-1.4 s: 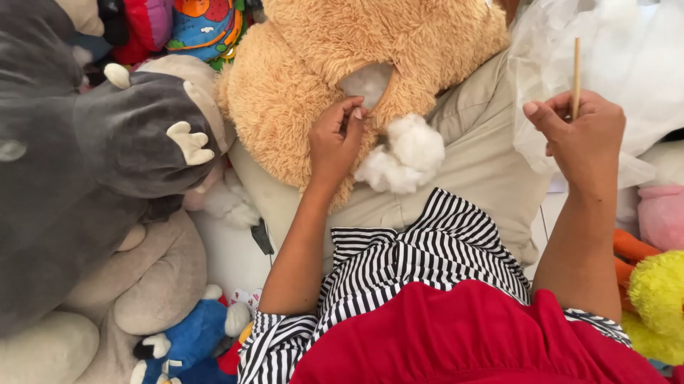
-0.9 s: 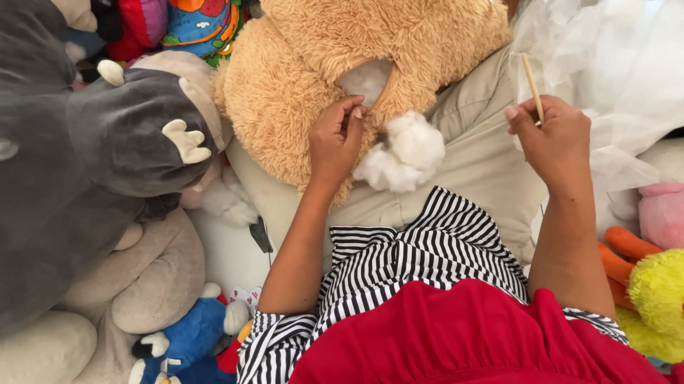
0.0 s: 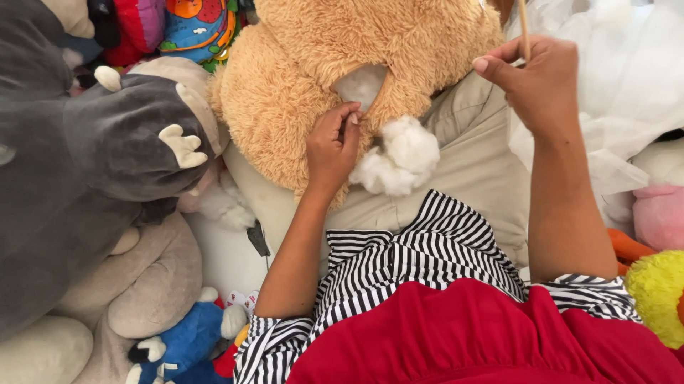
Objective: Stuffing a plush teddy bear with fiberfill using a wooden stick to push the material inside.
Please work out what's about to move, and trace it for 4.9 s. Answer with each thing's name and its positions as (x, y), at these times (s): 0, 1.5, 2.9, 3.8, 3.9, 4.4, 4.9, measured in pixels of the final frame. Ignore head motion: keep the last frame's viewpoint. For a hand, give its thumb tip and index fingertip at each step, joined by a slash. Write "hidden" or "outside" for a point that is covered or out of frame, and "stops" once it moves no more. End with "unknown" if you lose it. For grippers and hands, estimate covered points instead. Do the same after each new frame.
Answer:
thin wooden stick: (525, 37) (427, 177) (527, 144) (437, 101) (441, 112) (413, 110) (399, 116)
left hand: (352, 119)/(359, 108) (394, 176)/(393, 170) (346, 104)/(341, 92) (352, 105)/(344, 91) (352, 106)/(344, 89) (351, 104)/(346, 94) (352, 107)/(341, 90)
right hand: (474, 60)/(491, 67) (400, 177)/(393, 158) (534, 137)/(493, 140) (430, 95)/(413, 101) (434, 107)/(417, 109) (400, 105)/(391, 106) (381, 115)/(374, 108)

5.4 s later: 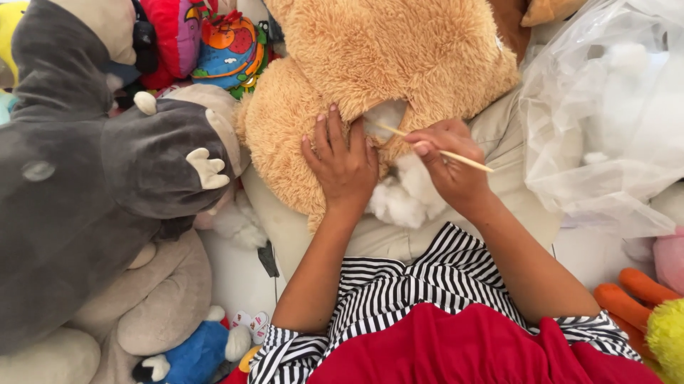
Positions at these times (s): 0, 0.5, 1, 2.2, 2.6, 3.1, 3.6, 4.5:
thin wooden stick: (431, 146) (458, 140) hidden (476, 208) (471, 206) (463, 207) (462, 208) (556, 185)
clump of white fiberfill: (406, 194) (406, 194) (406, 194) (424, 181) (425, 176) (424, 179) (425, 181) (408, 191)
left hand: (370, 140)/(359, 123) (371, 141)/(361, 122) (422, 191)/(418, 171) (433, 193)/(436, 177) (441, 205)/(443, 185) (420, 185)/(421, 182) (423, 189)/(426, 186) (377, 124)/(372, 120)
right hand: (417, 143)/(408, 136) (450, 135)/(432, 136) (501, 185)/(494, 190) (444, 205)/(442, 195) (439, 201)/(439, 193) (436, 199)/(434, 190) (436, 203)/(435, 194) (572, 176)/(519, 181)

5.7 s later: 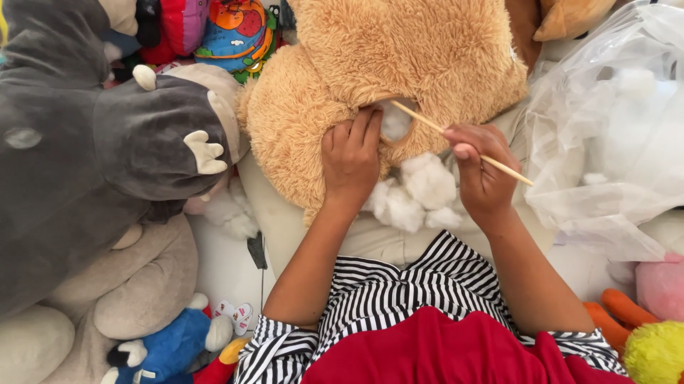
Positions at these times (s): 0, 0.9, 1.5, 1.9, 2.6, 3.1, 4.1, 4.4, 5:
thin wooden stick: (462, 143) (446, 143) (450, 149) (438, 140) (427, 143) (442, 145) (429, 199) (430, 201) (452, 198)
clump of white fiberfill: (414, 193) (414, 193) (414, 193) (414, 193) (414, 193) (414, 193) (424, 182) (426, 183) (423, 190)
left hand: (369, 128)/(379, 112) (369, 130)/(379, 113) (371, 130)/(380, 114) (372, 130)/(380, 113) (373, 131)/(381, 114) (373, 134)/(383, 118) (399, 203)/(392, 190) (400, 198)/(397, 193) (398, 197)/(397, 189)
right hand: (459, 145)/(446, 131) (435, 146)/(429, 137) (439, 152)/(432, 142) (422, 138)/(418, 130) (414, 144)/(412, 136) (433, 152)/(423, 142) (405, 195)/(405, 186) (407, 195)/(403, 194) (422, 187)/(421, 183)

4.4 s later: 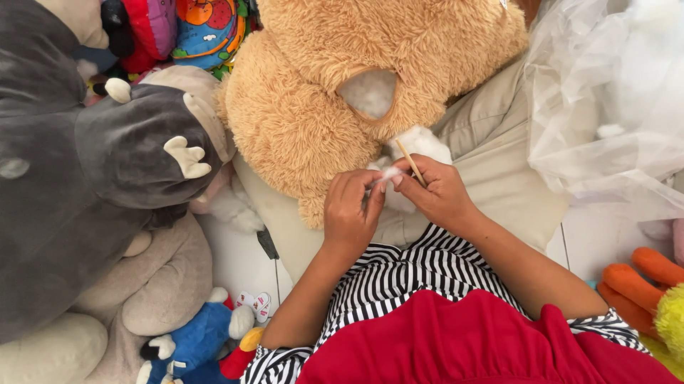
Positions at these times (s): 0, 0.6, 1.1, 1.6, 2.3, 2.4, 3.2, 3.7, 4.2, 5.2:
thin wooden stick: (421, 178) (441, 173) (429, 70) (468, 121) (414, 112) (421, 115) (416, 118) (433, 107) (423, 100) (427, 106)
clump of white fiberfill: (408, 161) (404, 170) (393, 174) stops
left hand: (384, 181)/(380, 175) (384, 179)/(383, 170) (362, 177)/(360, 169) (339, 116)/(336, 107) (342, 122)/(338, 111) (342, 122)/(339, 111) (343, 124)/(340, 112) (342, 123)/(339, 113) (343, 124)/(339, 114) (354, 110)/(345, 99)
right hand: (396, 175)/(392, 174) (408, 165)/(408, 161) (403, 72)/(404, 78) (458, 127)/(444, 113) (405, 116)/(398, 106) (403, 121)/(400, 105) (406, 121)/(400, 111) (419, 103)/(411, 95) (401, 97)/(400, 84) (411, 103)/(406, 91)

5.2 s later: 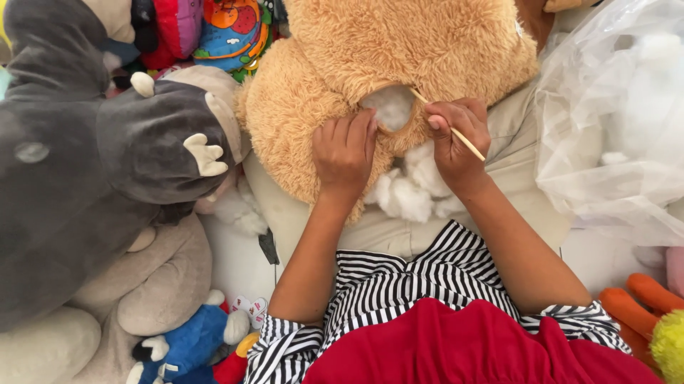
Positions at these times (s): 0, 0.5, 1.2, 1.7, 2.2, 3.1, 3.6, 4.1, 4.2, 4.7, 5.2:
thin wooden stick: (447, 123) (469, 141) (465, 110) (454, 122) (474, 126) (449, 143) (429, 126) (440, 131) (435, 127) (437, 133) (445, 132)
left hand: (376, 121)/(367, 110) (388, 116)/(367, 95) (379, 114)/(394, 97) (371, 115)/(380, 98) (373, 116)/(386, 101) (369, 116)/(374, 100) (364, 117)/(370, 98) (367, 117)/(370, 108) (366, 117)/(371, 109) (366, 117)/(370, 104) (366, 116)/(373, 101)
right hand: (433, 119)/(427, 107) (477, 146)/(453, 136) (458, 105)/(443, 101) (444, 120)/(434, 113) (475, 122)/(456, 117) (445, 146)/(435, 134) (420, 129)/(412, 116) (426, 132)/(420, 119) (426, 126)/(416, 117) (424, 133)/(417, 125) (440, 131)/(428, 122)

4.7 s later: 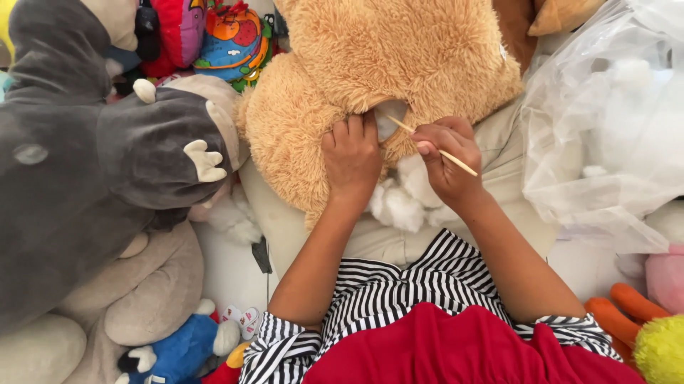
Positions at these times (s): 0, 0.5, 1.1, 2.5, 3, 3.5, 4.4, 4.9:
thin wooden stick: (431, 144) (439, 144) (438, 146) (422, 142) (430, 150) (446, 148) (555, 146) (456, 192)
clump of white fiberfill: (406, 197) (406, 197) (406, 197) (406, 197) (406, 197) (406, 197) (406, 197) (419, 192)
left hand: (363, 128)/(367, 116) (363, 127)/(370, 114) (363, 127)/(367, 117) (364, 128)/(369, 115) (364, 127)/(370, 113) (364, 126)/(370, 111) (357, 178)/(368, 159) (399, 211)/(389, 191)
right hand: (419, 144)/(412, 136) (435, 142)/(423, 133) (431, 144)/(420, 137) (408, 140)/(405, 130) (421, 152)/(413, 143) (443, 144)/(429, 141) (590, 121)/(543, 154) (433, 161)/(427, 183)

